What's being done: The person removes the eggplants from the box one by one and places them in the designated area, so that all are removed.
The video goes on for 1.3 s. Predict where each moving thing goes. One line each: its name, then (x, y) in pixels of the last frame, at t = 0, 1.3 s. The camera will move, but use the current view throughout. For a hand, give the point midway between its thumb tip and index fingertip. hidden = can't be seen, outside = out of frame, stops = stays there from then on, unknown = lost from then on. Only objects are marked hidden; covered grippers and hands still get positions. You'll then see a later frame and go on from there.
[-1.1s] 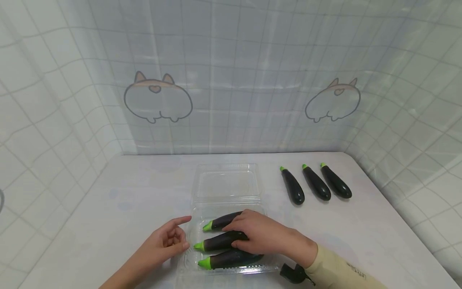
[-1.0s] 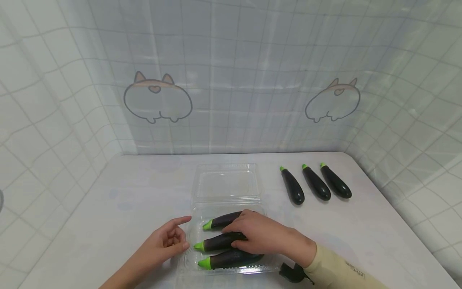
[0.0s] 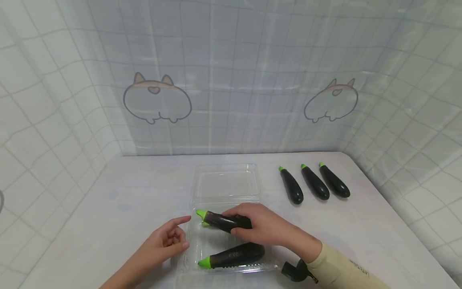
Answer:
dark purple eggplant with green stem: (227, 223) (257, 207)
right hand: (221, 226) (250, 209)

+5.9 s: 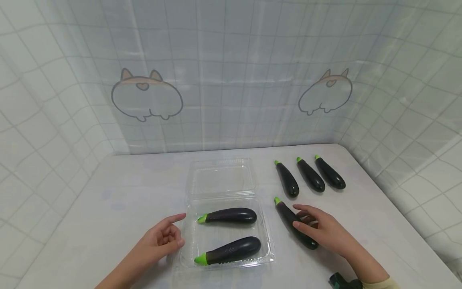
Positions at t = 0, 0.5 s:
right hand: (288, 216) (298, 205)

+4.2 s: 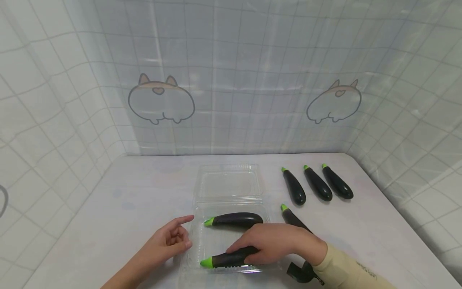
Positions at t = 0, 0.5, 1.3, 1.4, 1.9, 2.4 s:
dark purple eggplant with green stem: (234, 257) (231, 250) (234, 223) (236, 221) (253, 212) (277, 204)
right hand: (230, 261) (228, 254) (229, 226) (231, 225) (248, 216) (273, 207)

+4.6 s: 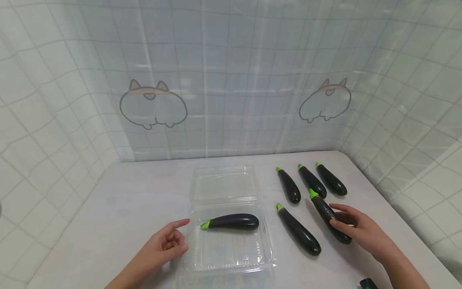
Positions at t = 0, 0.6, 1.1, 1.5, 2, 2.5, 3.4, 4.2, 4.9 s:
right hand: (325, 215) (322, 218) (322, 218) (324, 217) (325, 217) (332, 206) (276, 192) (234, 213) (225, 222)

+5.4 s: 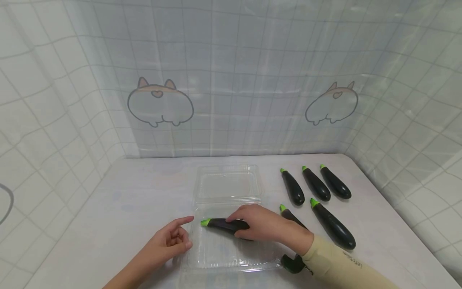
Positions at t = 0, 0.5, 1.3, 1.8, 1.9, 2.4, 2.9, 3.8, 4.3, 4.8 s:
dark purple eggplant with green stem: (230, 226) (230, 227) (251, 202) (275, 198) (279, 197) (300, 198) (326, 200) (360, 213) (361, 219) (358, 219)
right hand: (225, 231) (223, 232) (247, 206) (270, 202) (275, 202) (296, 202) (323, 203) (359, 217) (356, 222) (355, 224)

